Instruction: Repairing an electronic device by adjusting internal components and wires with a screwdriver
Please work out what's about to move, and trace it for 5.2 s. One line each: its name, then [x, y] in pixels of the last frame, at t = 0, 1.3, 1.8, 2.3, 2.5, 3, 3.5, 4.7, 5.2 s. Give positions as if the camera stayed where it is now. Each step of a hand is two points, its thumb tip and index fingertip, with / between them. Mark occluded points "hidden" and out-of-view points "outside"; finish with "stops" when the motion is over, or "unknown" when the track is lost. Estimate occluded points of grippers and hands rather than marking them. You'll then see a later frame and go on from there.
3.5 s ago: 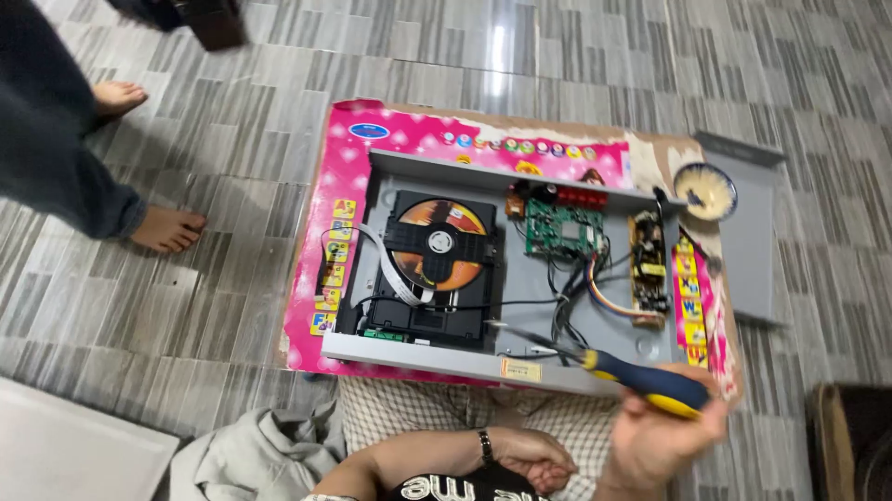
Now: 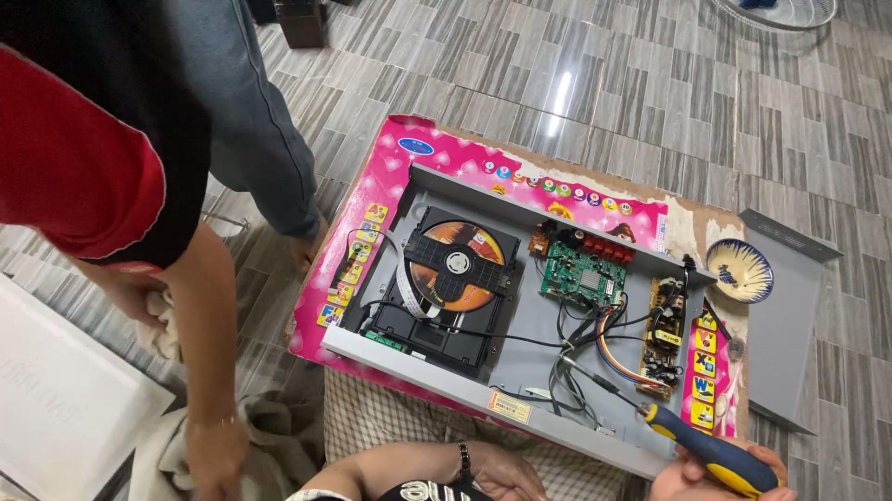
blue and yellow screwdriver: [677, 431] [669, 446] [673, 442] [677, 437] [676, 434] [691, 422] [698, 410] [605, 492] outside
right hand: outside/[751, 456] outside/[740, 465] outside/[736, 463] outside/[757, 458] [801, 499]/[758, 454] [820, 485]/[777, 439] [825, 478]/[785, 440] outside/[673, 474] outside

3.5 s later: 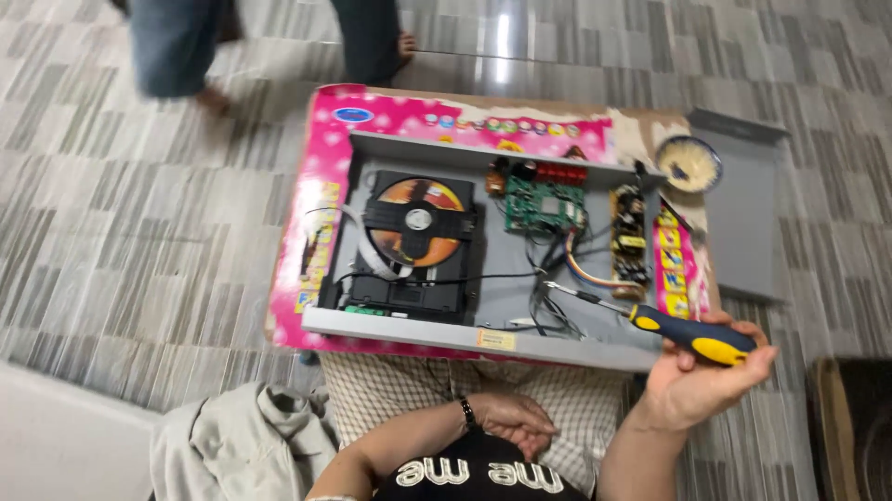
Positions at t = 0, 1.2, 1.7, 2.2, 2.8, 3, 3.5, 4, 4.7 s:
blue and yellow screwdriver: [661, 324] [579, 421] [711, 454] [721, 382] [693, 353] [686, 355] [681, 368] stops
left hand: [549, 430]/[541, 442] [516, 432]/[543, 427] [434, 420]/[450, 389] [444, 369]/[448, 359] [555, 350]/[558, 331] [549, 345]/[551, 336] [529, 337]/[529, 332] [512, 317]/[518, 305] [512, 329]/[522, 314]
right hand: [781, 361]/[743, 334] [656, 452]/[642, 389] [783, 469]/[737, 423] [766, 398]/[772, 368] [757, 364]/[730, 341] [747, 367]/[723, 343] [741, 385]/[722, 356] [748, 391]/[731, 358] [755, 400]/[733, 355]

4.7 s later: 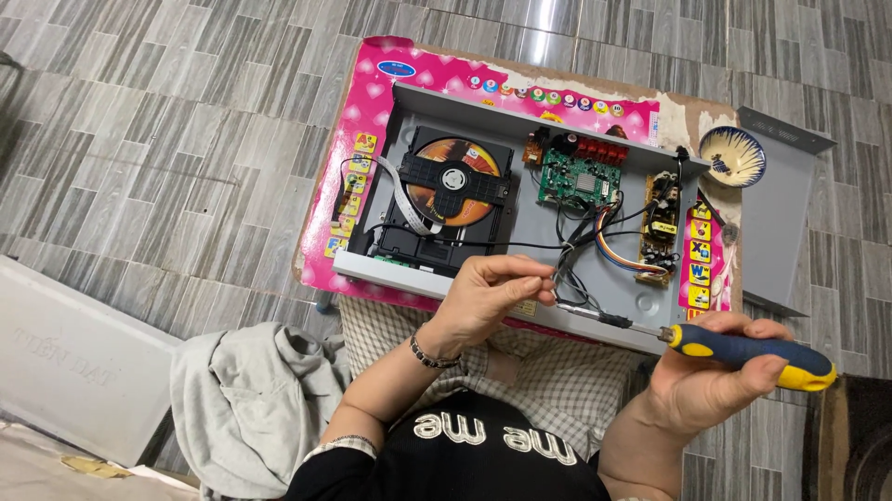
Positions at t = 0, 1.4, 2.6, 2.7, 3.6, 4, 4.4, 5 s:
blue and yellow screwdriver: [704, 344] [693, 347] [664, 336] [671, 331] [711, 311] [702, 310] [705, 307] [703, 302]
white ribbon cable: [399, 195] [399, 195] [399, 195] [399, 195] [449, 158] [453, 155] [454, 167] [414, 188]
left hand: [535, 284]/[547, 271] [539, 295]/[538, 289] [489, 290]/[481, 254] [476, 285]/[467, 265] [504, 270]/[480, 187] [500, 269]/[482, 191] [510, 271]/[479, 187] [429, 243]/[408, 188]
right hand: [782, 372]/[761, 331] [749, 379]/[744, 338] [686, 370]/[702, 335] [697, 358]/[712, 328] [735, 326]/[747, 310] [728, 325]/[740, 309] [729, 320]/[743, 303] [726, 309]/[739, 295]

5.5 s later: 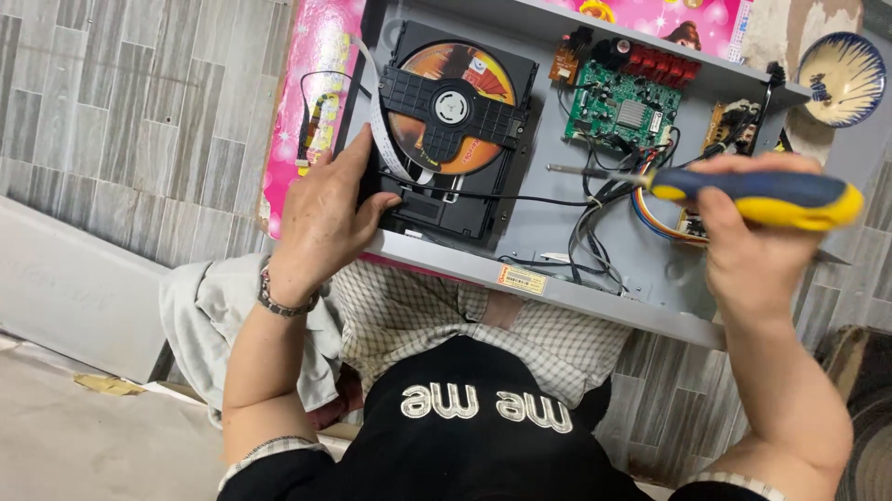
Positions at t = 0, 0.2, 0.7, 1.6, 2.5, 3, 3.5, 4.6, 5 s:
blue and yellow screwdriver: [711, 188] [674, 158] [665, 145] [598, 143] [588, 118] [605, 126] [604, 123] [623, 100] [573, 168]
left hand: [387, 202]/[371, 119] [388, 203]/[366, 118] [388, 203]/[363, 122] [388, 202]/[366, 119] [381, 201]/[357, 115] stops
right hand: [700, 195]/[756, 170] [653, 163]/[704, 136] [644, 149]/[692, 122] [569, 168]/[591, 122] [593, 135]/[621, 59] [593, 137]/[607, 78] [589, 148]/[577, 92] [631, 96]/[661, 37] [600, 207]/[580, 178]

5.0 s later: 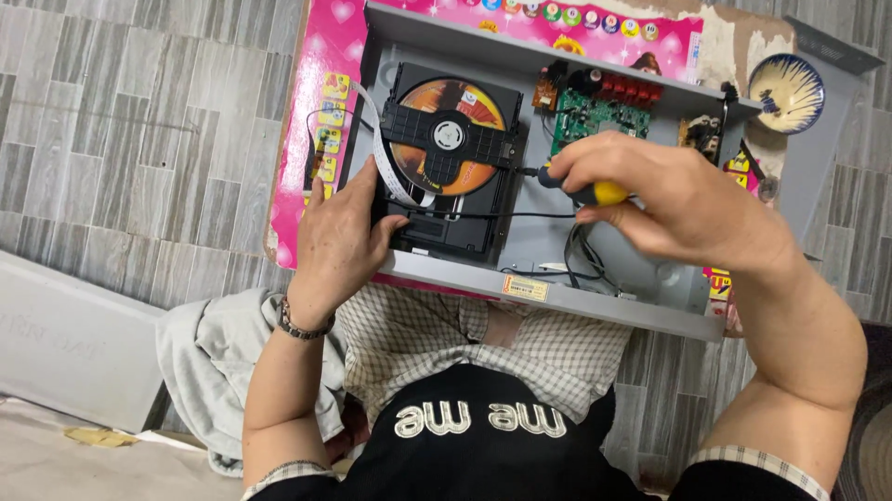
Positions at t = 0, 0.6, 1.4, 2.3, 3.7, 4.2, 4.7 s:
blue and yellow screwdriver: [571, 181] [655, 160] [681, 205] [678, 199] [666, 205] stops
white ribbon cable: [379, 146] [384, 152] [413, 194] stops
left hand: [396, 224]/[370, 152] [399, 213]/[389, 152] [495, 112]/[495, 100] stops
right hand: [597, 213]/[579, 187] [680, 181]/[723, 125] [744, 239]/[795, 210] [735, 231]/[785, 205] [714, 229]/[767, 208] stops

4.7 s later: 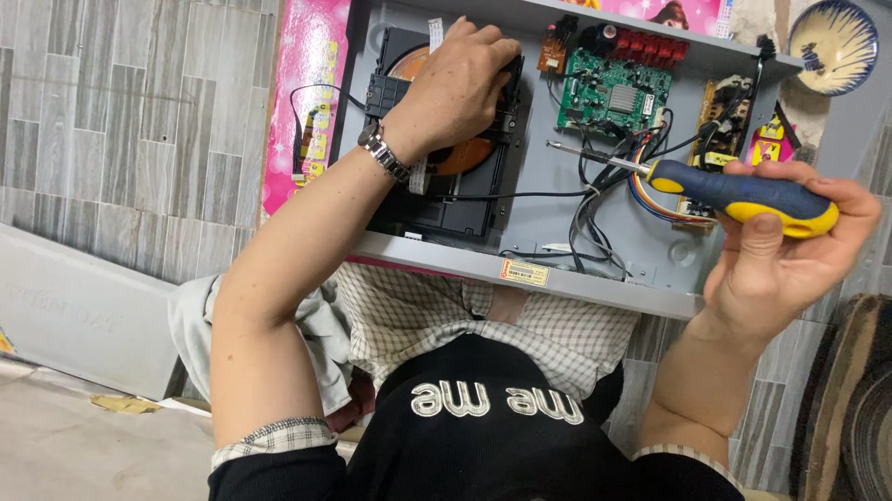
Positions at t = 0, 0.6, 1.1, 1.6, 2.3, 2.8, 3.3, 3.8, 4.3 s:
blue and yellow screwdriver: [700, 185] [714, 186] [693, 251] [643, 223] [629, 218] [608, 191] [594, 154] [565, 188] [567, 197]
white ribbon cable: [420, 173] [482, 49] [366, 71] stops
left hand: [500, 71]/[510, 60] [543, 166]/[555, 140] [544, 112]/[539, 112] [490, 50]/[487, 40] [496, 51]/[489, 43] [486, 56]/[495, 43] stops
right hand: [757, 217]/[822, 190] [794, 222]/[849, 194] [746, 278]/[811, 246] [665, 241]/[724, 211] [646, 234]/[702, 204] [605, 193]/[641, 144] [572, 151]/[623, 94] [569, 220]/[553, 171] [571, 258]/[579, 203]

